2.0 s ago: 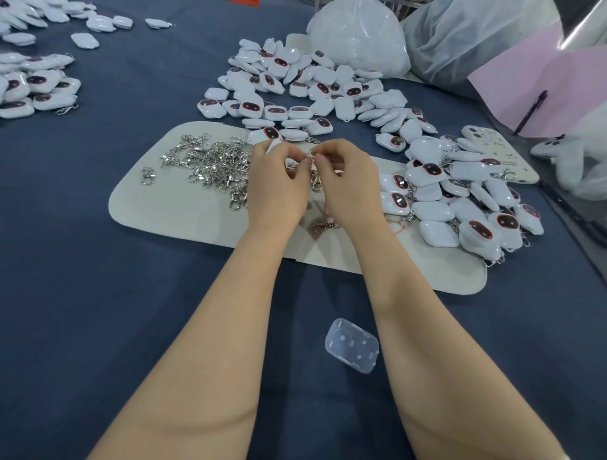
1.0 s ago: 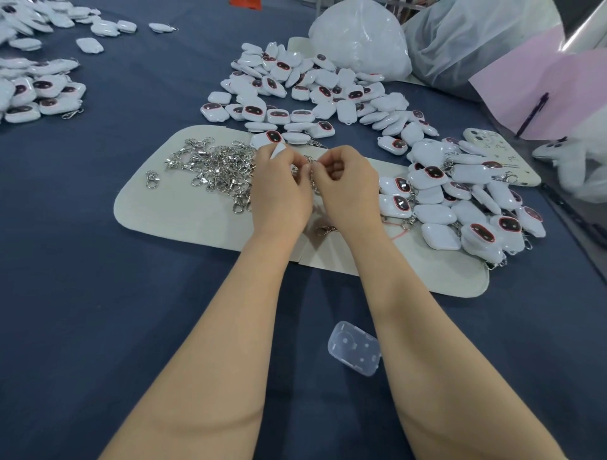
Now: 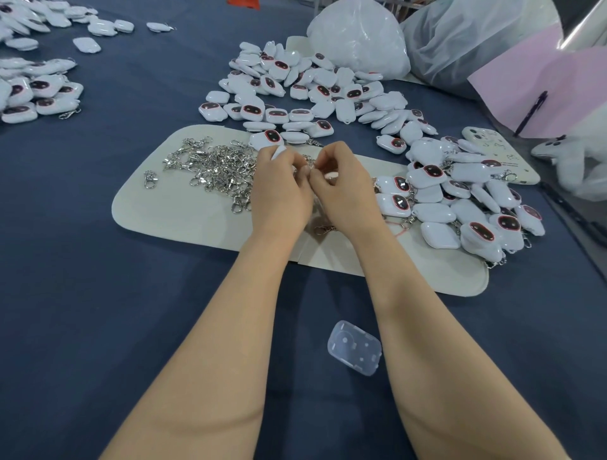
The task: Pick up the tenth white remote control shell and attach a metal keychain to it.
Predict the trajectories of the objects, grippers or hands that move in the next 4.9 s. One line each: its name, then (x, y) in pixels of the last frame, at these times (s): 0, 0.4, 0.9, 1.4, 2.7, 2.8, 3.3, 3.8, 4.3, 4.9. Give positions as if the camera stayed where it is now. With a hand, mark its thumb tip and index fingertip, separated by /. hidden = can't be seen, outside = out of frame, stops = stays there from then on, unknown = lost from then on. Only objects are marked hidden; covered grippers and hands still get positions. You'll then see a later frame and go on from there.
white remote control shell: (280, 154) (287, 171) (292, 171) (299, 161) (298, 165) (297, 165) (294, 163) (292, 163) (301, 164) (298, 167)
left hand: (298, 164)/(302, 164) (296, 163)/(300, 168) (304, 162)/(308, 164) (306, 162)/(305, 142) (307, 166)/(306, 150) (305, 166)/(306, 150) (301, 165)/(302, 148) (301, 163)/(301, 148) (299, 160)/(299, 149) (297, 164)/(294, 165)
right hand: (309, 169)/(315, 165) (311, 168)/(310, 166) (318, 165)/(319, 164) (332, 161)/(330, 162) (328, 164)/(326, 165) (327, 165)/(326, 165) (324, 164)/(325, 165) (320, 168)/(319, 166) (318, 163)/(316, 153) (328, 150)/(322, 142)

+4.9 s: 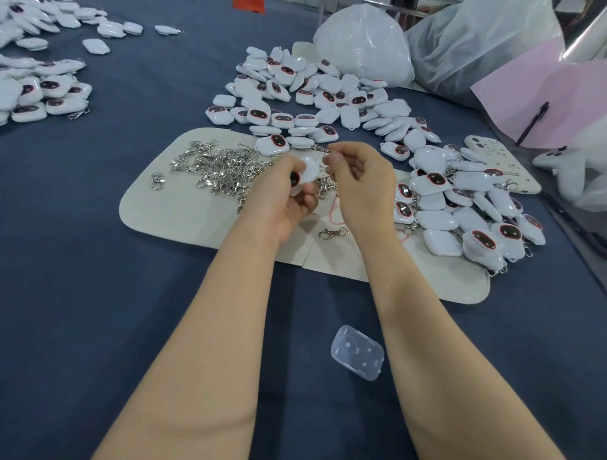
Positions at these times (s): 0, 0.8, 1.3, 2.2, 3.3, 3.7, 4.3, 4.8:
white remote control shell: (304, 173) (291, 173) (287, 157) (295, 173) (294, 173) (306, 167) stops
left hand: (303, 170)/(301, 170) (306, 164)/(309, 168) (310, 164)/(313, 169) (311, 168)/(314, 169) (307, 167)/(312, 168) (316, 168)/(315, 142) (312, 171)/(312, 149) (315, 170)/(316, 149)
right hand: (334, 157)/(329, 148) (319, 169)/(320, 163) (323, 171)/(322, 163) (323, 167)/(326, 167) (320, 169)/(322, 171) (337, 165)/(337, 163) (329, 168)/(329, 167) (333, 164)/(332, 164)

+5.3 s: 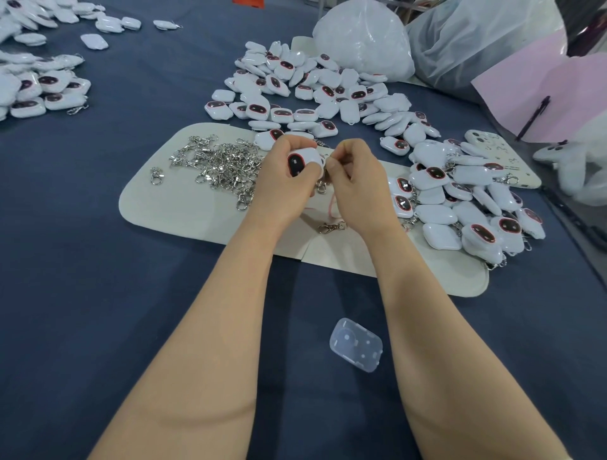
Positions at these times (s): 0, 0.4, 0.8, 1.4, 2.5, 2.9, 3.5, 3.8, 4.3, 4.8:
white remote control shell: (303, 162) (302, 165) (298, 164) (301, 160) (298, 159) (302, 157) (299, 150) (300, 154) (304, 155) (300, 148)
metal keychain clasp: (324, 175) (322, 176) (319, 171) (319, 159) (319, 168) (320, 160) (326, 166) (315, 154) (314, 149) (325, 160)
left hand: (312, 165)/(316, 144) (309, 166)/(314, 147) (306, 165)/(310, 149) (306, 158)/(307, 152) (300, 157)/(298, 154) (298, 152)/(298, 153) (303, 147)/(300, 133) (295, 152)/(294, 154) (302, 155)/(306, 156) (305, 147)/(301, 129)
right hand: (331, 159)/(332, 159) (330, 166)/(329, 166) (325, 170)/(321, 165) (324, 149)/(325, 141) (320, 164)/(318, 160) (326, 152)/(322, 146) (322, 168)/(317, 166) (315, 156)/(311, 152) (320, 150)/(316, 145) (336, 154)/(330, 156)

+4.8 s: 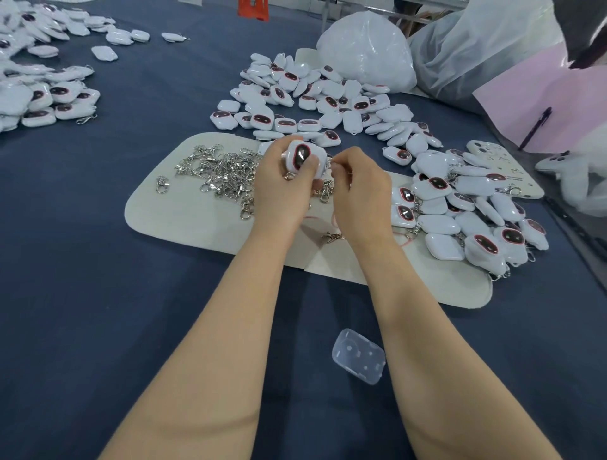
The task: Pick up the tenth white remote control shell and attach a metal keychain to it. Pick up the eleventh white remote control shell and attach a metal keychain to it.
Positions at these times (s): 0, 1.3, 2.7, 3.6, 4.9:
white remote control shell: (304, 158) (310, 160) (300, 160) (442, 175) (442, 175)
white remote control shell: (304, 147) (304, 147) (304, 147) (304, 147) (267, 130)
left hand: (310, 157)/(306, 140) (305, 148)/(313, 143) (296, 152)/(298, 165) (289, 161)/(288, 147) (261, 130)/(268, 128)
right hand: (340, 164)/(334, 166) (336, 172)/(331, 164) (333, 167)/(323, 164) (349, 145)/(350, 128) (300, 156)/(306, 149)

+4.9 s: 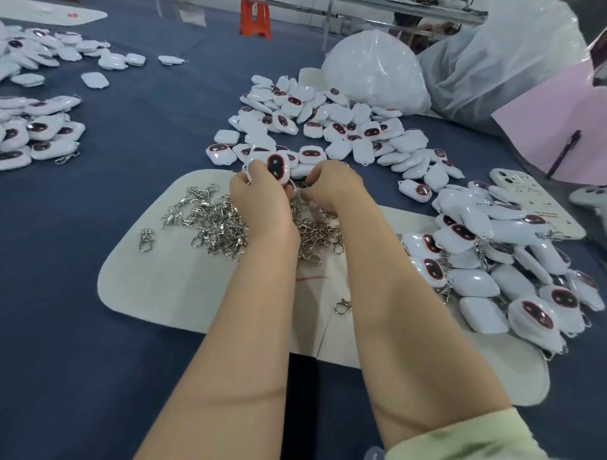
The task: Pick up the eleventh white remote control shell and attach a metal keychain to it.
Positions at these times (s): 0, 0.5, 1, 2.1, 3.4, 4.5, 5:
white remote control shell: (269, 168) (272, 174) (303, 222) (332, 238) (297, 227) (312, 230) (306, 228)
metal keychain clasp: (303, 184) (344, 167) (339, 236) (357, 233) (332, 238) (340, 231) (335, 227)
left hand: (263, 170)/(270, 168) (266, 175)/(274, 171) (301, 210)/(301, 213) (360, 232)/(351, 238) (325, 222)/(328, 224) (333, 224)/(330, 237) (330, 226)/(333, 232)
right hand: (306, 192)/(313, 183) (336, 165)/(334, 157) (353, 226)/(352, 211) (369, 225)/(376, 190) (338, 232)/(331, 217) (349, 224)/(339, 214) (362, 231)/(354, 216)

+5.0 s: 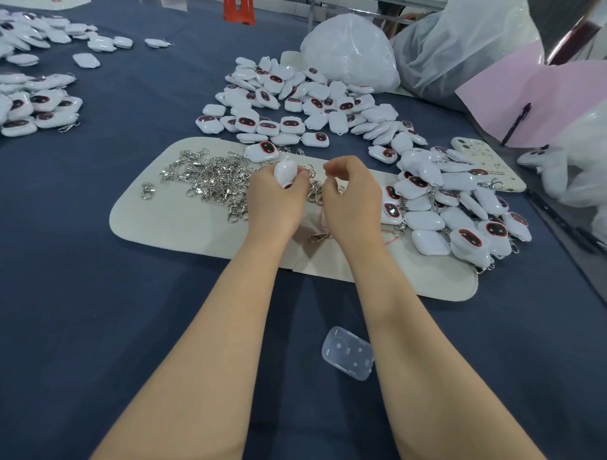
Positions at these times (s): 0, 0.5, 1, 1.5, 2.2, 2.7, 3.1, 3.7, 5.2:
white remote control shell: (285, 173) (291, 174) (293, 174) (294, 175) (294, 179) (285, 176) (296, 180) stops
right hand: (332, 176)/(326, 165) (315, 175)/(316, 173) (315, 175)/(315, 167) (322, 173)/(321, 167) (323, 171)/(318, 168) (315, 174)/(313, 169) (322, 174)/(317, 169) (317, 174)/(313, 168) (314, 184)/(313, 176)

